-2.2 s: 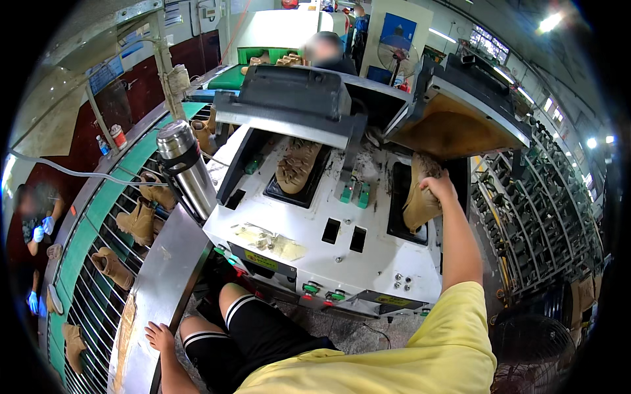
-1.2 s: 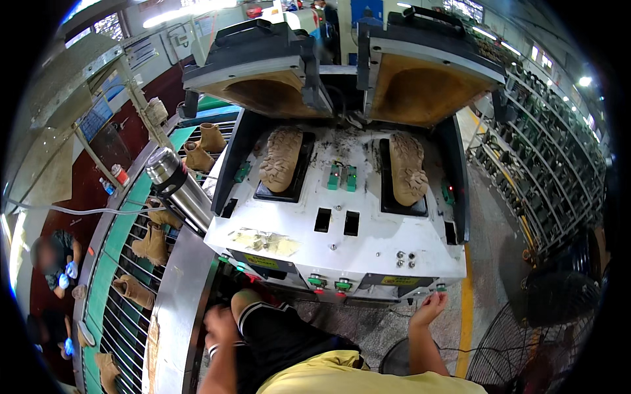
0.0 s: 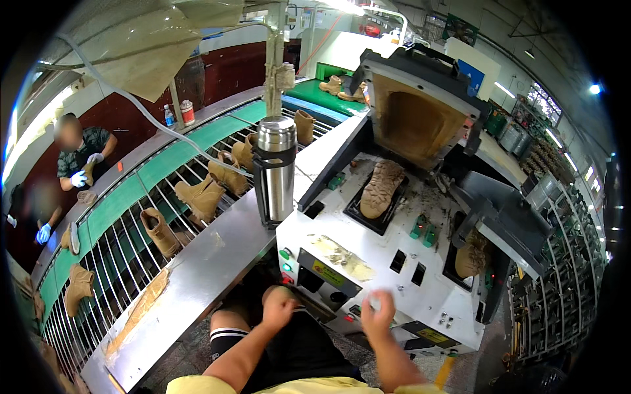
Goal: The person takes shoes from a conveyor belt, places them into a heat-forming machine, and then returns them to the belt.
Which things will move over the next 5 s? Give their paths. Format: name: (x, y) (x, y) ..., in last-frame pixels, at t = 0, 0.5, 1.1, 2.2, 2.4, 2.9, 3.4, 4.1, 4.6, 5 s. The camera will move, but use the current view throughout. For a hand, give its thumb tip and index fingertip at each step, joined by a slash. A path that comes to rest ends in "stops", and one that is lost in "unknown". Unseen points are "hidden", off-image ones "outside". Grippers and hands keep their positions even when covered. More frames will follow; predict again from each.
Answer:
tan suede boot: (382, 188) (392, 193) (407, 184) (135, 257) (133, 248) (141, 246) stops
tan suede boot: (78, 288) (78, 288) (78, 288) (78, 288) (78, 288) (78, 288) (86, 283) (191, 365) (286, 309) (363, 245)
left hand: (291, 300)/(292, 300) (234, 316)/(234, 321) (252, 300)/(254, 304) (139, 265)/(134, 264) (146, 258)/(137, 258) (102, 288)/(100, 297) (95, 296)/(97, 303) (167, 369)/(160, 371) (251, 341)/(248, 338) (280, 298)/(280, 287)
right hand: (366, 298)/(373, 296) (378, 183)/(395, 180) (417, 157)/(435, 147) (256, 323)/(258, 323) (206, 303)/(206, 302) (179, 307)/(179, 303) (179, 308)/(180, 304) (225, 332)/(199, 348) (323, 296)/(297, 290) (387, 237)/(409, 220)

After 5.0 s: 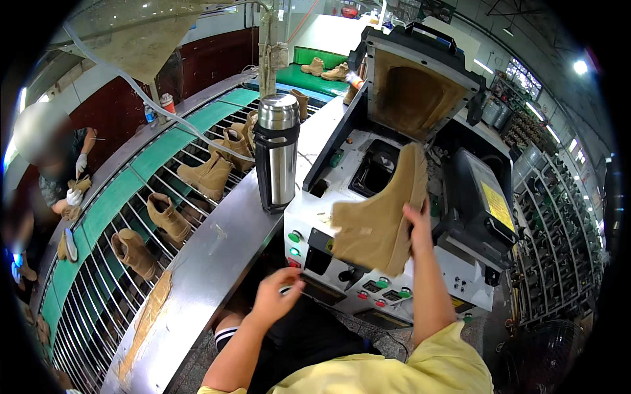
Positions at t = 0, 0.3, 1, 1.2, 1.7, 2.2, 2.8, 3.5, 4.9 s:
tan suede boot: hidden hidden hidden (472, 214) (472, 214) (475, 213) (477, 259) (113, 312) (135, 263)
tan suede boot: (385, 217) (403, 153) (385, 167) stops
left hand: (300, 285)/(298, 273) (206, 289)/(206, 290) (196, 296)/(199, 297) (194, 292)/(197, 293) (272, 245)/(288, 241) (209, 316)/(210, 314) (270, 313)/(273, 307) (115, 336)/(114, 327) (143, 291)/(135, 292)
right hand: (404, 207)/(419, 190) (406, 132)/(435, 131) (383, 154)/(407, 152) (395, 172)/(409, 160) (480, 245)/(500, 232) (473, 216)/(490, 199) (441, 271)/(449, 264) (287, 300)/(287, 296) (334, 267)/(341, 263)

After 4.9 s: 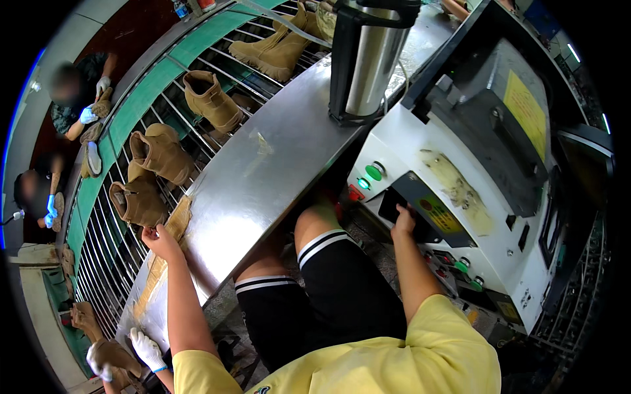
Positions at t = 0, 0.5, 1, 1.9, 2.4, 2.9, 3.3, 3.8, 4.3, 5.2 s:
black smartphone: (391, 206) (393, 281) (395, 311) (392, 309) (392, 318) (392, 309) (382, 296) (372, 273) (392, 203) (357, 219)
left hand: (158, 224)/(149, 225) (172, 223)/(160, 220) (176, 225)/(167, 221) (175, 226)/(166, 223) (174, 227)/(166, 224) (175, 228)/(166, 224) (174, 229)/(166, 226) (174, 230)/(165, 228) (174, 236)/(166, 233) (173, 241)/(166, 238)
right hand: (398, 204)/(407, 201) (404, 300)/(422, 270) (409, 333)/(433, 294) (405, 330)/(426, 293) (405, 339)/(431, 318) (406, 331)/(428, 305) (396, 316)/(411, 288) (385, 286)/(391, 259) (391, 210)/(406, 202) (365, 229)/(368, 221)

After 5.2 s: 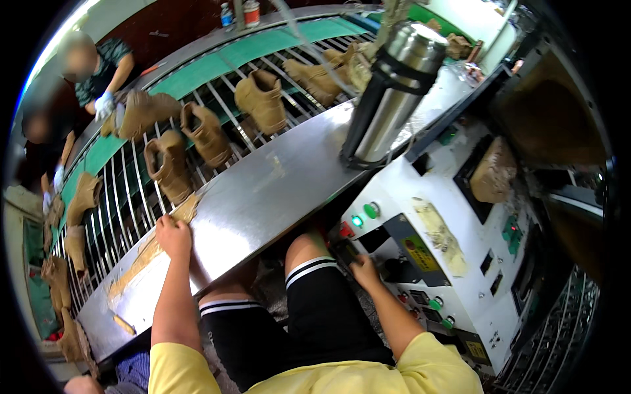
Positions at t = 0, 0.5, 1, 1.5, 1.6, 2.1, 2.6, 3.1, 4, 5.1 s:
tan suede boot: (494, 171) (492, 166) (503, 170) (505, 214) (489, 208) (127, 228) (136, 186) (147, 181) stops
tan suede boot: (144, 111) (144, 111) (144, 111) (144, 111) (144, 111) (144, 111) (144, 111) (144, 111) (183, 102) (339, 293)
left hand: (176, 223)/(170, 217) (178, 221)/(172, 217) (189, 216)/(182, 214) (235, 230)/(239, 226) (289, 272)/(284, 251) (124, 263)/(130, 243) (152, 197)/(141, 197) (145, 159)/(131, 146) (176, 123)/(170, 101) (289, 328)/(295, 312)
right hand: (352, 264)/(357, 258) (501, 160)/(527, 160) (510, 154)/(512, 156) (502, 260)/(509, 241) (485, 257)/(484, 237) (267, 276)/(266, 252) (271, 291)/(284, 294) (218, 314)/(231, 318) (226, 324)/(227, 321) (399, 303)/(358, 286)

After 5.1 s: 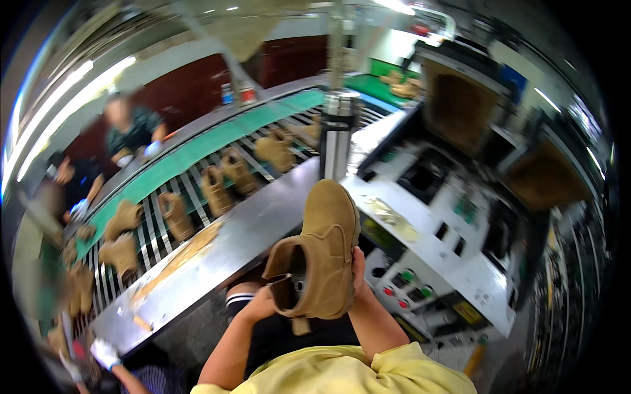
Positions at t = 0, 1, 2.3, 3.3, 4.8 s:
tan suede boot: (317, 251) (513, 232) (511, 237) hidden hidden
tan suede boot: (119, 255) (119, 255) (119, 255) (129, 251) (405, 180)
left hand: (290, 300)/(294, 290) (272, 279)/(278, 280) (355, 281)/(358, 281) (129, 266)/(136, 269) (258, 232)/(262, 244)
right hand: (357, 247)/(326, 238) (515, 213)/(529, 207) (440, 331)/(437, 339) (285, 276)/(288, 277) (425, 197)/(446, 170)

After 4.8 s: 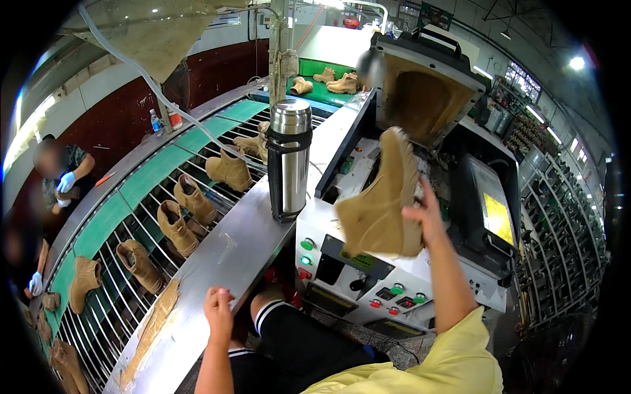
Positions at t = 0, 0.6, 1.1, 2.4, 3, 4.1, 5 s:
tan suede boot: (383, 202) (393, 169) (395, 168) hidden hidden hidden hidden
left hand: (222, 290)/(231, 301) (194, 304)/(207, 315) (203, 296)/(212, 304) (179, 308)/(181, 316) stops
right hand: (405, 213)/(417, 176) (390, 156)/(411, 140) (384, 160)/(401, 155) (321, 296)/(313, 289) (319, 296)/(308, 288) stops

